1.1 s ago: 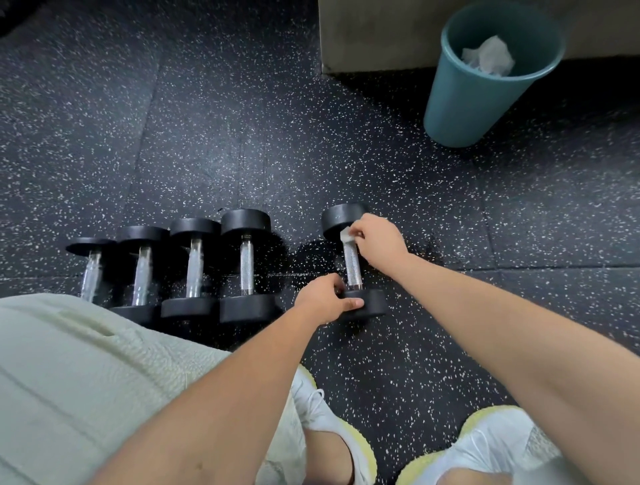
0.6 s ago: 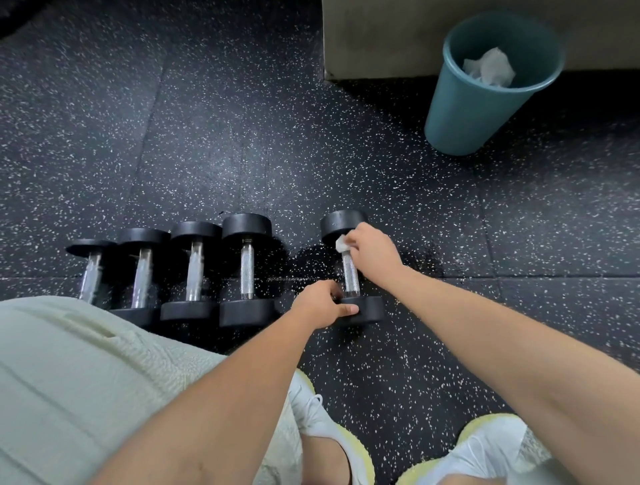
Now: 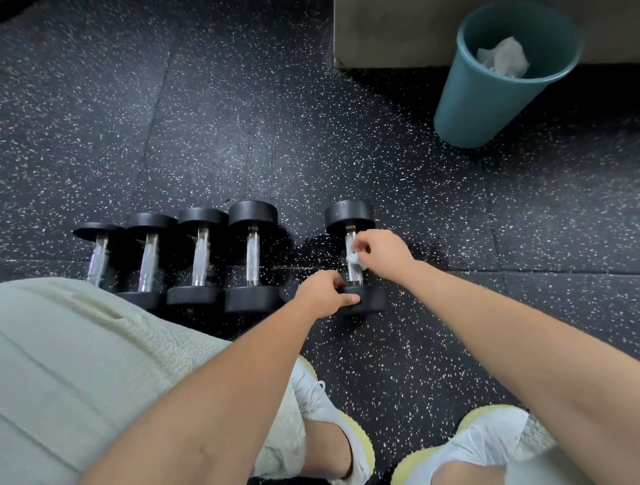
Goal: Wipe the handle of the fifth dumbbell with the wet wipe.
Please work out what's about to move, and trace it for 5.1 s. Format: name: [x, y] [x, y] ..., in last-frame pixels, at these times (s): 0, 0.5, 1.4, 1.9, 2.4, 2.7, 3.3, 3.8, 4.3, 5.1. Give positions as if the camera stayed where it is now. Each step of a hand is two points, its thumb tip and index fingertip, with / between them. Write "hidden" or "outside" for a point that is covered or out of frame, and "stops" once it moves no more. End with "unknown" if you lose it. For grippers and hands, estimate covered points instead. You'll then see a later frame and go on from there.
white wet wipe: [355, 259] [346, 242] [337, 260] [332, 272] [333, 279] [328, 260] [320, 263] [315, 250] [311, 244] [308, 250]
black dumbbell with chrome handle: [353, 258] [348, 258] [341, 258] [335, 258] [334, 258] [333, 258] [322, 259] [320, 258] [317, 260] [310, 261]
left hand: [357, 297]/[342, 285] [365, 294]/[337, 292] [350, 298]/[325, 286] [340, 299]/[324, 287] [337, 299]/[323, 291] [343, 302]/[322, 293] [323, 306]/[310, 291] [328, 300]/[306, 293] [325, 301]/[303, 298] [309, 303]/[297, 293]
right hand: [363, 254]/[355, 253] [359, 239]/[349, 242] [349, 257]/[339, 257] [342, 264]/[333, 266] [346, 274]/[337, 280] [340, 263]/[334, 266] [331, 265]/[327, 268] [325, 246]/[321, 249] [316, 244]/[315, 244] [321, 253]/[314, 253]

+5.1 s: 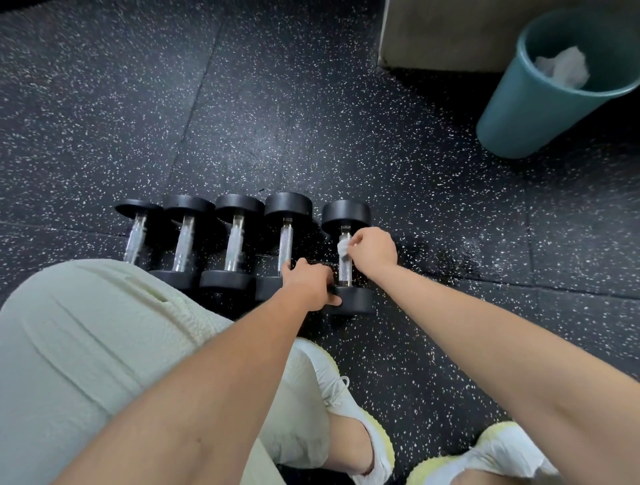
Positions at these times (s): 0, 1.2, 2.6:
white wet wipe: [343, 247] [332, 234] outside
black dumbbell with chrome handle: [345, 258] [338, 258] [399, 387]
left hand: [341, 299]/[329, 289] [344, 304]/[321, 291] outside
right hand: [356, 251]/[349, 250] [346, 239]/[335, 238] outside

